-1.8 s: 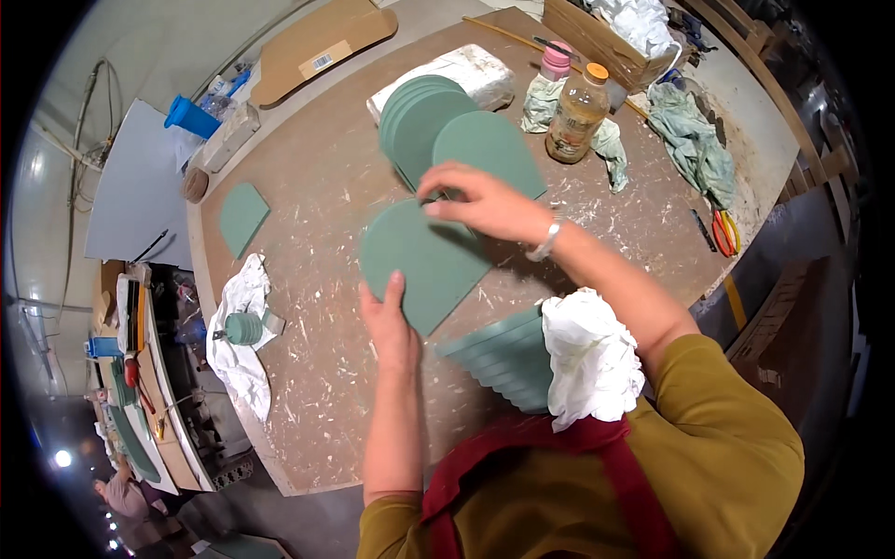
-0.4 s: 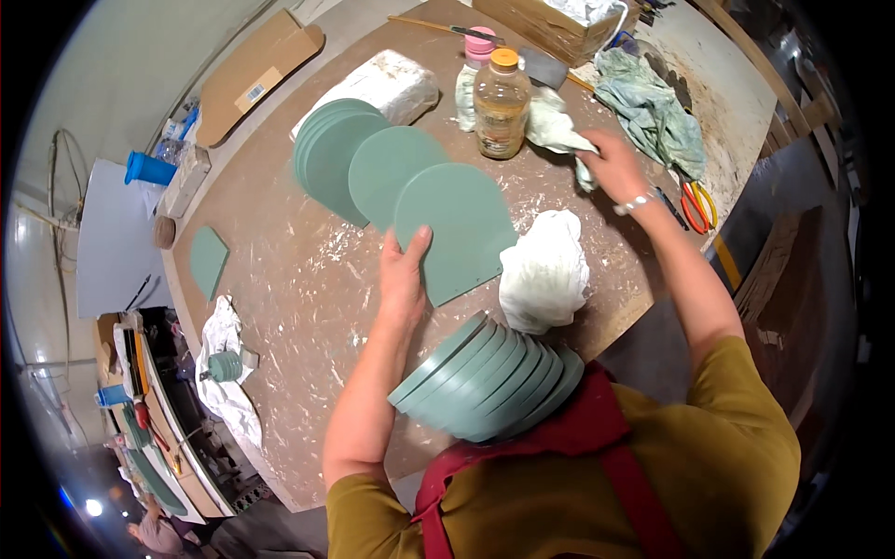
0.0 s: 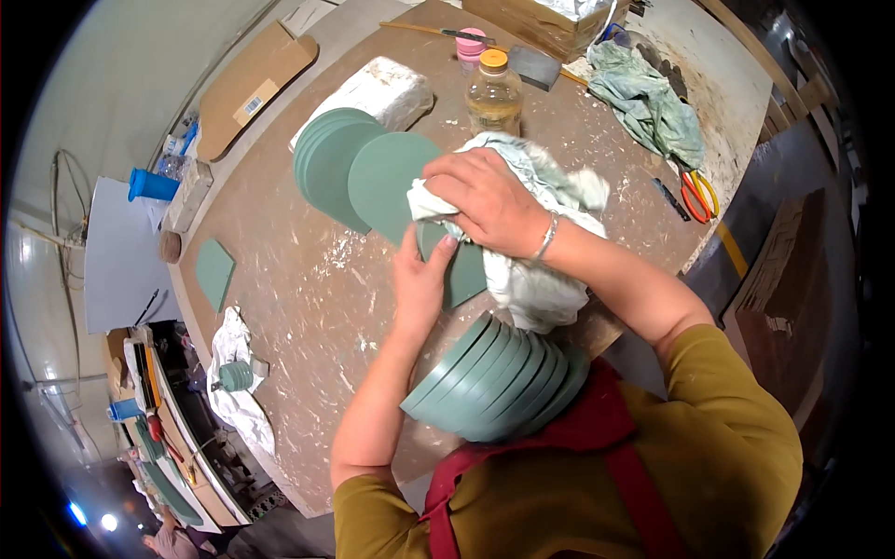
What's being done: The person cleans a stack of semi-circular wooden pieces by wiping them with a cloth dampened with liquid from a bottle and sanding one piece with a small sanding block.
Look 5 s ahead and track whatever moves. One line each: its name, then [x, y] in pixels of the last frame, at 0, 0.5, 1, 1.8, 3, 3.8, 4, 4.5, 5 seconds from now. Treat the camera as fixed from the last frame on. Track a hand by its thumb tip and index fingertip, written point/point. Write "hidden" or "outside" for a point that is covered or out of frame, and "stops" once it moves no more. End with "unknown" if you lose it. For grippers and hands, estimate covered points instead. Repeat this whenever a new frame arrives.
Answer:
green arched wooden piece: [459, 266] [459, 228] [463, 241] [440, 218] [379, 176] [385, 181] stops
stack of green wooden pieces: [501, 382] [501, 382] [501, 382] [501, 382] [501, 382] [492, 374] [500, 372] [504, 374] [484, 370]
green-stained rag: [524, 175] [553, 195] [531, 196] [574, 153] stops
left hand: [449, 235]/[442, 222] [432, 232]/[422, 210] [444, 240]/[435, 218] [398, 223]/[393, 205] [380, 236]/[365, 216] [409, 440]/[397, 362] [481, 439]/[414, 362] [505, 447]/[417, 392] [501, 427]/[426, 403]
right hand: [450, 209]/[438, 189] [523, 172]/[522, 159] [501, 155]/[500, 137] [571, 100]/[578, 64] [405, 162]/[408, 135] [534, 319]/[492, 299] [521, 331]/[488, 297] [529, 328]/[496, 312] [541, 253]/[547, 200]

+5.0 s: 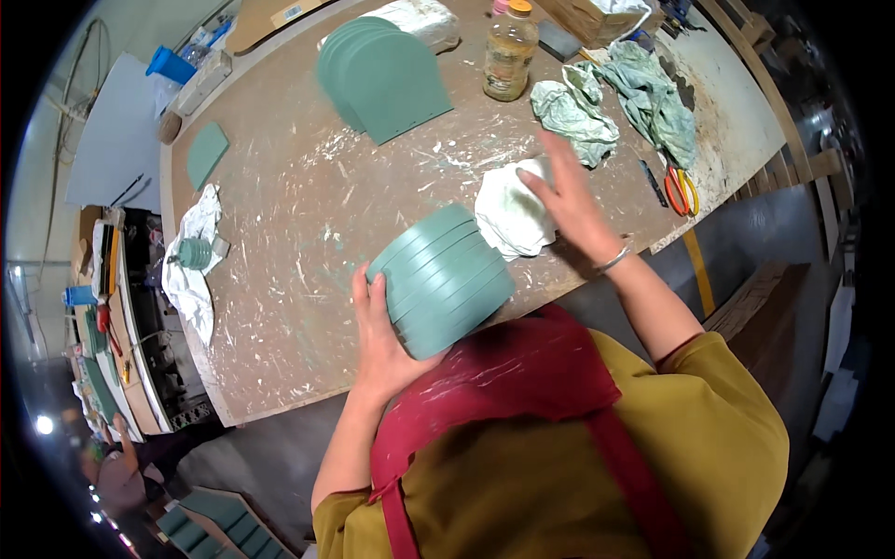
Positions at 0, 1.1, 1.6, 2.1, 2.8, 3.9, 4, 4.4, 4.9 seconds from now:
stack of green wooden pieces: [441, 282] [457, 316] [440, 278] [420, 290] [417, 302] [441, 301] stops
white cloth: [513, 208] [421, 225] [487, 193] [519, 186] [491, 155] stops
green-stained rag: [575, 115] [575, 115] [575, 115] [575, 115] [605, 70] [589, 63] stops
bottle with orange cap: [509, 52] [509, 52] [509, 52] [509, 52] [509, 52] [563, 119] [558, 113] [558, 119] [563, 109]
left hand: [444, 339]/[378, 273] [458, 328]/[382, 273] [447, 334]/[374, 269] [433, 358]/[353, 276] [431, 360]/[360, 280] [444, 345]/[377, 277] [446, 344]/[377, 275] [448, 340]/[380, 274] [449, 351]/[372, 276]
right hand: [524, 173]/[540, 135] [412, 287]/[380, 257] [486, 192]/[484, 168] [525, 168]/[512, 156] [579, 97]/[581, 84] [597, 126]/[585, 101] [591, 116]/[579, 93] [592, 117]/[581, 98] [595, 110]/[581, 85]

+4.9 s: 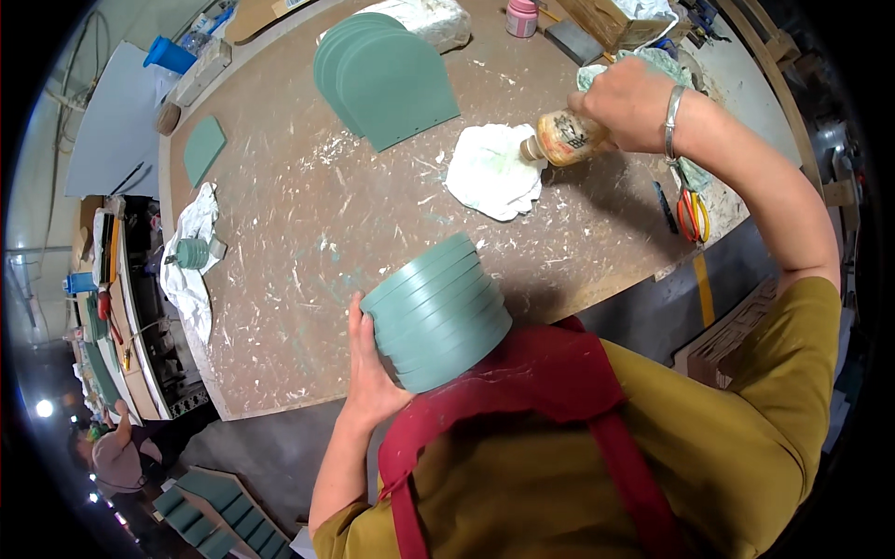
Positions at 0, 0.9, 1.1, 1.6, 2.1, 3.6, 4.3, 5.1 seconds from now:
stack of green wooden pieces: [439, 314] [437, 317] [436, 319] [431, 319] [426, 318] [443, 304] [408, 298] [398, 294]
white cloth: [495, 170] [495, 170] [495, 170] [495, 170] [491, 174] [463, 230] [493, 271] [498, 276]
bottle with orange cap: [573, 137] [590, 153] [606, 126] [579, 86] stops
left hand: [440, 376]/[362, 308] [438, 372]/[357, 306] [434, 370]/[356, 307] [426, 366]/[357, 308] [421, 369]/[352, 316] [445, 352]/[368, 297] [410, 363]/[363, 304] [407, 377]/[362, 318]
right hand: [609, 134]/[595, 105] [618, 172]/[598, 130] [611, 140]/[607, 96] [562, 115]/[585, 87] [513, 187]/[525, 152] [485, 245]/[467, 228] [491, 302]/[495, 286] [485, 289]/[488, 277]

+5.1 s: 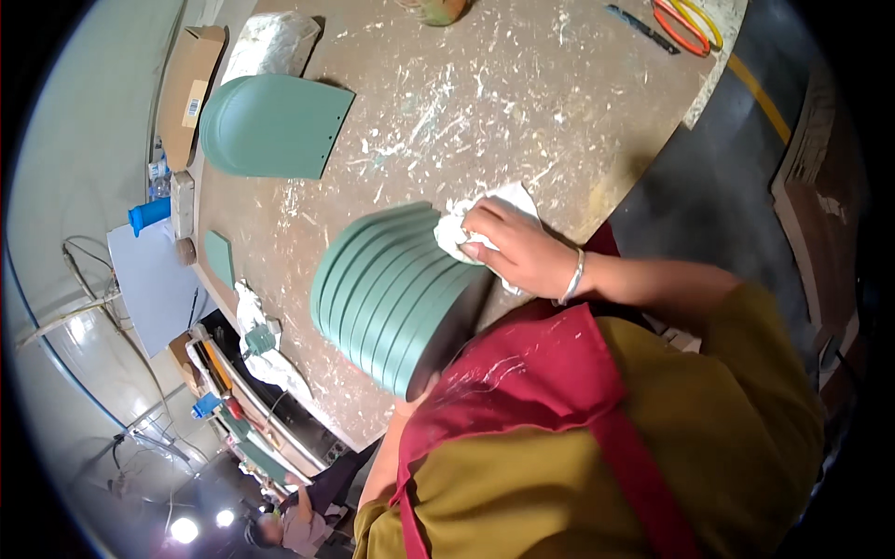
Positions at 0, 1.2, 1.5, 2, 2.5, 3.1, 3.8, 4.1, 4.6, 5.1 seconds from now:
stack of green wooden pieces: [396, 298] [421, 320] [427, 325] [423, 290] [429, 280] [464, 329] [451, 288] [453, 290] [436, 312] [442, 348]
white cloth: [478, 226] [344, 260] [368, 254] [421, 187] [406, 213] [393, 276] [451, 160] [441, 173] [424, 234] [391, 257]
left hand: [449, 370]/[369, 340] [471, 332]/[372, 313] [471, 333]/[365, 328] [426, 358]/[336, 290] [459, 313]/[360, 240] [441, 330]/[388, 280] [347, 293]/[361, 287] [359, 294]/[374, 291] stops
right hand: [465, 253]/[465, 236] [335, 267]/[353, 248] [361, 235]/[369, 233] [414, 161]/[404, 161] [429, 250]/[386, 215] [418, 294]/[373, 292] [465, 158]/[436, 152] [462, 183]/[440, 174] [444, 287]/[432, 286] [422, 320]/[400, 321]

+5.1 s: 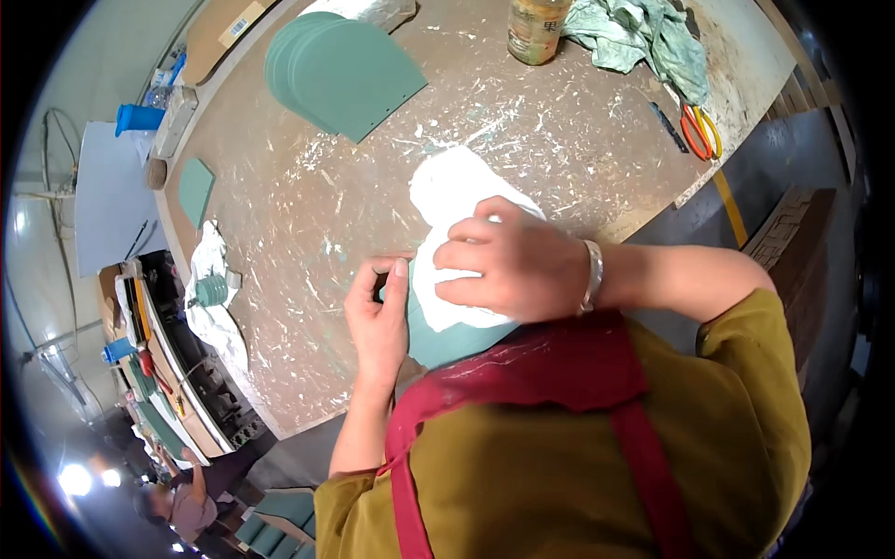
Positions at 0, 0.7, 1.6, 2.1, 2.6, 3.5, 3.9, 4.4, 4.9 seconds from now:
stack of green wooden pieces: [454, 333] [480, 290] stops
white cloth: [457, 231] [497, 195] [619, 40] outside [509, 99] [507, 128] [500, 141] [481, 144] [477, 155]
bottle with orange cap: [536, 27] [536, 27] [536, 27] [536, 27] [455, 116] [428, 126] [429, 137] [399, 178] [336, 177]
left hand: [402, 264]/[409, 265] [417, 255]/[419, 249] [463, 200]/[467, 201] [490, 200]/[499, 193] [435, 160]/[419, 104] [384, 159]/[399, 116] [381, 169]/[396, 125] [361, 215]/[364, 172] [358, 208]/[329, 189]
right hand: [476, 293]/[453, 290] [501, 195]/[478, 181] [661, 8]/outside outside [514, 59]/[494, 49] [538, 90]/[509, 84] [528, 102]/[497, 96] [506, 121]/[468, 119] [510, 125]/[467, 126]

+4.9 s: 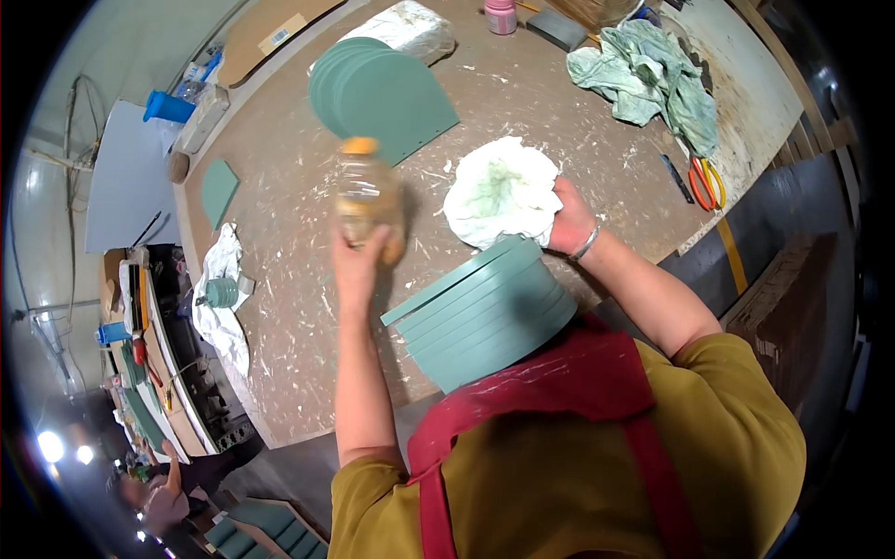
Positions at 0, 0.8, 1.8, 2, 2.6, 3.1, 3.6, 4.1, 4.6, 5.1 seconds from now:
stack of green wooden pieces: [485, 316] [485, 316] [492, 316] [504, 325] stops
green arched wooden piece: hidden hidden [465, 259] [468, 256] [439, 255] [444, 264] [434, 275] [435, 274] [449, 262] [450, 262]
white cloth: [502, 194] [513, 194] [520, 214] [532, 218] [500, 209] [483, 188] [457, 217] [445, 223] [471, 209] [476, 211]
bottle with orange cap: [366, 200] [293, 169] stops
left hand: [384, 232]/[357, 209] [408, 269]/[408, 246] [434, 275]/[431, 277] [436, 264]/[426, 259] [412, 284]/[401, 273] [420, 297]/[411, 279] [417, 295]/[409, 278] [422, 294]/[412, 275] stops
right hand: [534, 170]/[496, 167] [542, 169]/[509, 167] [540, 208]/[517, 187] [540, 211]/[518, 195] [510, 203]/[489, 185] [497, 184]/[470, 172] [466, 204]/[445, 198] [448, 206]/[425, 208] [471, 193]/[445, 194] [477, 202]/[447, 196]

